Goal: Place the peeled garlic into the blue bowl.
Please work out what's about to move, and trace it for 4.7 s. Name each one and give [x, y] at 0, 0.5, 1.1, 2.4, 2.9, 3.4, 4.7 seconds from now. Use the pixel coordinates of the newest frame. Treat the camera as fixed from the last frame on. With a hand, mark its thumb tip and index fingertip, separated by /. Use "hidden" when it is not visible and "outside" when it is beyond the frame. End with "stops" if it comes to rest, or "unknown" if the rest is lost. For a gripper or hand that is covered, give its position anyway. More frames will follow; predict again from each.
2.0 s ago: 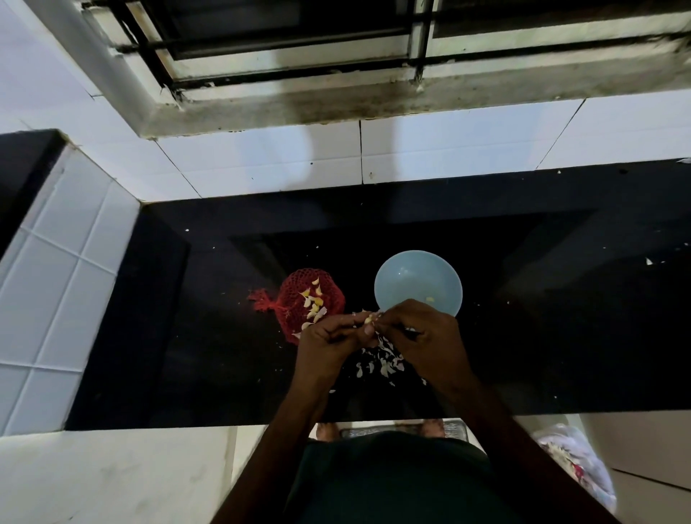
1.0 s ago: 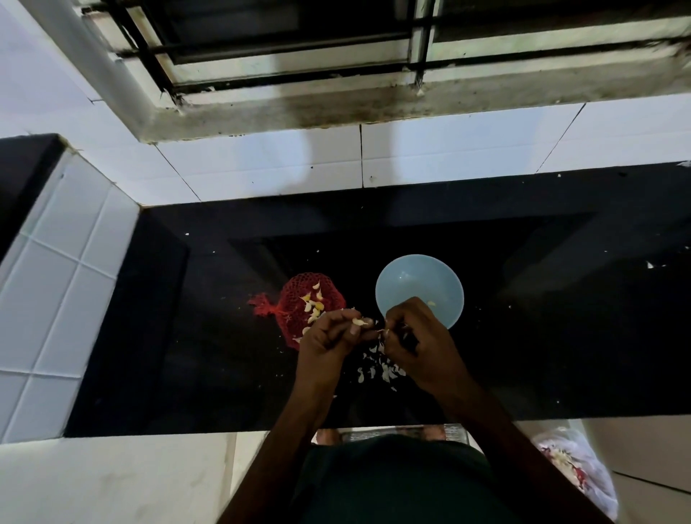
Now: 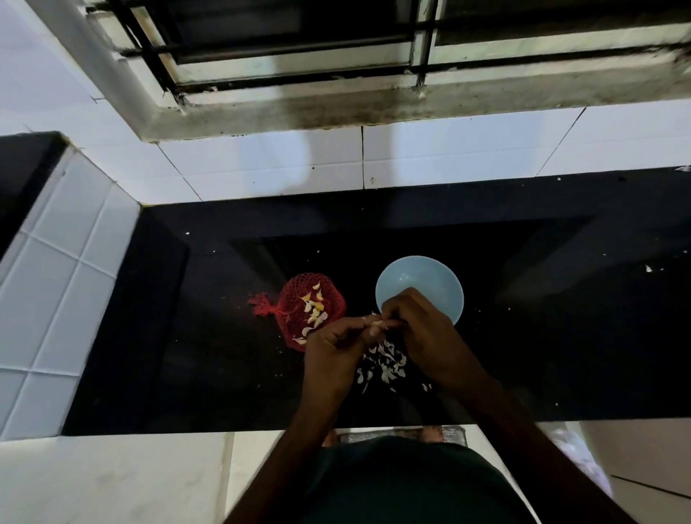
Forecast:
left hand: [374, 331]/[376, 317] [381, 326]/[385, 317] [373, 329]/[376, 326] [382, 323]/[384, 324] [360, 316]/[369, 311] [364, 319]/[375, 327] [380, 326]/[381, 305]
right hand: [391, 324]/[384, 315] [396, 327]/[387, 314] [386, 321]/[382, 309] [381, 322]/[386, 325] [384, 317]/[387, 314] [373, 323]/[372, 310] [397, 317]/[388, 312]

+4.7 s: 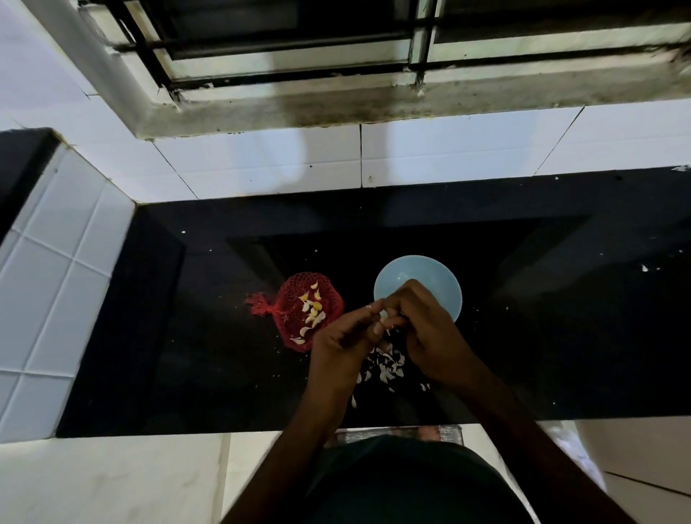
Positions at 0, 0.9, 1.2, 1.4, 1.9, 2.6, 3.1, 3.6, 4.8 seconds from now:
garlic clove: [383, 314] [377, 319] [361, 327] [361, 342] [359, 344] [364, 339] [378, 340] [420, 314] hidden
left hand: [379, 327]/[380, 306] [368, 325]/[370, 317] [360, 331]/[362, 322] [362, 343]/[362, 336] [357, 343]/[362, 348] [365, 337]/[368, 349] [377, 340]/[378, 353] [379, 337]/[384, 343] [286, 349]/[288, 344]
right hand: [396, 318]/[388, 313] [380, 324]/[376, 309] [396, 329]/[389, 332] [396, 355]/[382, 347] [381, 349]/[379, 345] [399, 340]/[392, 347] [384, 348]/[383, 341] [429, 318]/[430, 319] [302, 300]/[301, 295]

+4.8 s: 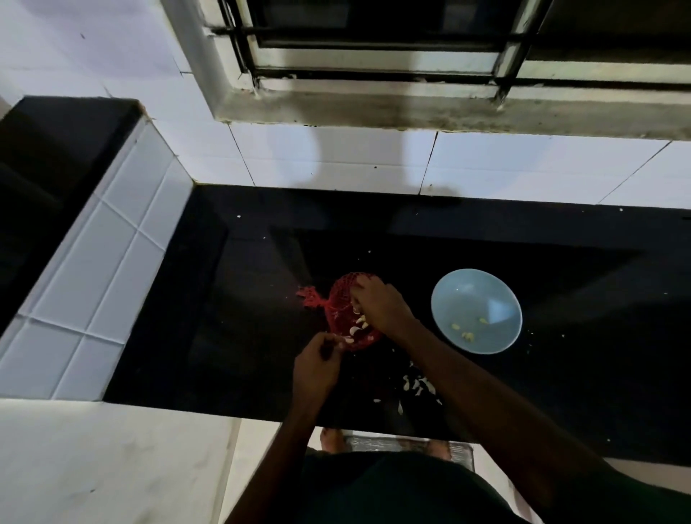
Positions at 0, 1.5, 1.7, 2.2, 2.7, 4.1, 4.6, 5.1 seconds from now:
garlic clove: [354, 301] [422, 376] [430, 359] [400, 361] [401, 359] [433, 344] [448, 336] [455, 326]
left hand: [342, 346]/[344, 342] [414, 376]/[418, 377] [392, 372]/[399, 372] [383, 371]/[391, 366] [382, 370]/[389, 364] [427, 352]/[431, 341] [443, 338]/[448, 338] [441, 328]/[448, 322]
right hand: [357, 300]/[355, 294] [423, 374]/[430, 388] [427, 362]/[437, 373] [404, 370]/[404, 359] [404, 370]/[404, 360] [433, 332]/[419, 358] [448, 339]/[450, 332] [455, 326]/[458, 325]

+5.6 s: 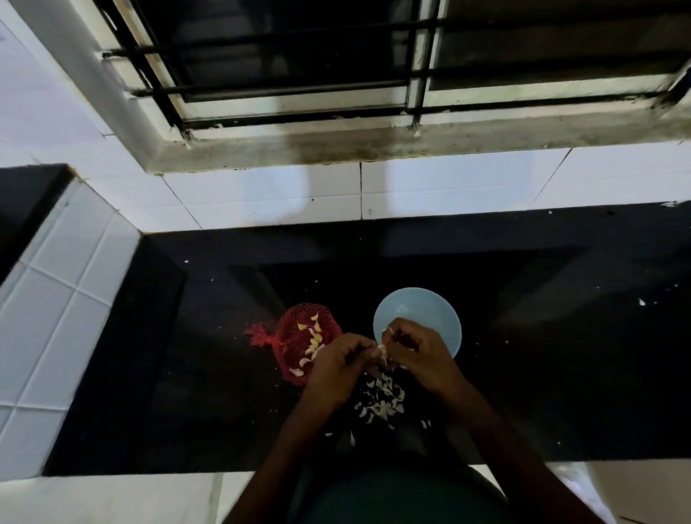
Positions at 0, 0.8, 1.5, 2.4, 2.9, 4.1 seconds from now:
garlic clove: [381, 349] [381, 343] [379, 334] [374, 356] [366, 367] [369, 367]
left hand: [374, 350]/[379, 354] [380, 346]/[390, 345] [380, 335]/[393, 335] [369, 355]/[371, 348] [366, 373]/[358, 352] [365, 371]/[368, 370]
right hand: [383, 344]/[386, 348] [383, 345]/[386, 337] [392, 330]/[385, 327] [380, 354]/[377, 352] [387, 362]/[375, 353] [371, 377]/[371, 372]

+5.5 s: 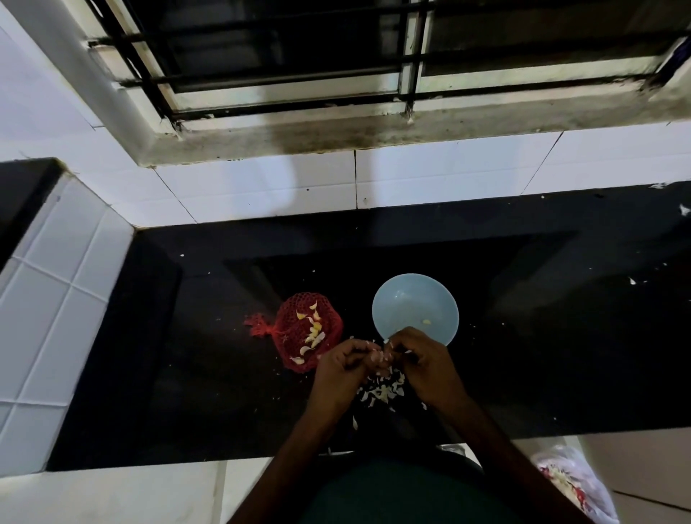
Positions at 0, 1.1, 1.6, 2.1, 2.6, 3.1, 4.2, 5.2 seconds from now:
garlic clove: [382, 350] [420, 332] [413, 339] stops
garlic clove: [304, 350] [304, 350] [304, 350] [304, 350] [298, 345] [340, 346] [337, 372] [344, 366]
left hand: [380, 355]/[379, 349] [371, 358]/[367, 358] [363, 351]/[372, 373] [316, 369]/[315, 361] [283, 369]/[282, 363] [308, 376]/[309, 372] [325, 383]/[330, 377] [323, 383]/[328, 375]
right hand: [389, 350]/[387, 353] [423, 337]/[428, 336] [421, 338]/[423, 356] [336, 352]/[333, 350] [301, 345]/[297, 338] [340, 343]/[346, 348] [337, 374]/[343, 374] [343, 369]/[345, 373]

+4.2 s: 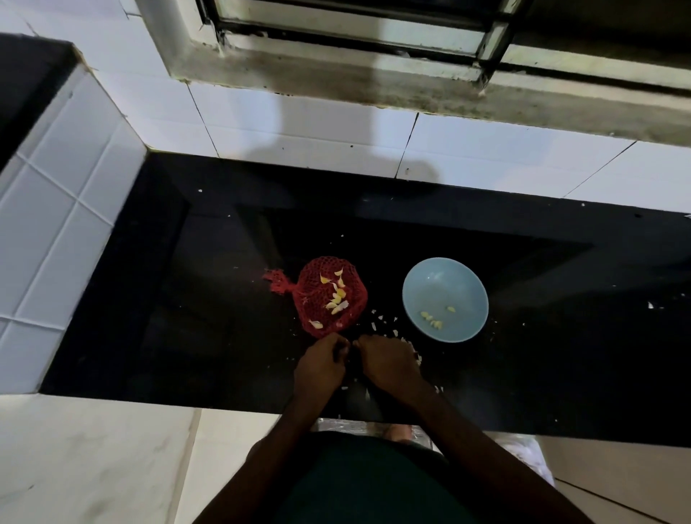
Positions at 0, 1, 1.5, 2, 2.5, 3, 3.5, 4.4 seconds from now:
garlic clove: [356, 344] [365, 339] [370, 336] [407, 317] [419, 332] [418, 314] [414, 316] [431, 307]
left hand: [343, 352]/[348, 347] [340, 351]/[345, 344] [348, 347]/[353, 342] [403, 323]/[405, 313] [406, 323]/[413, 328] [407, 310]/[416, 313] [408, 317]/[423, 316] [421, 309]/[432, 306]
right hand: [357, 346]/[362, 346] [363, 342]/[362, 345] [370, 333]/[372, 347] [410, 310]/[400, 337] [420, 336]/[426, 325] [426, 314]/[425, 314] [419, 319]/[424, 313] [436, 307]/[435, 303]

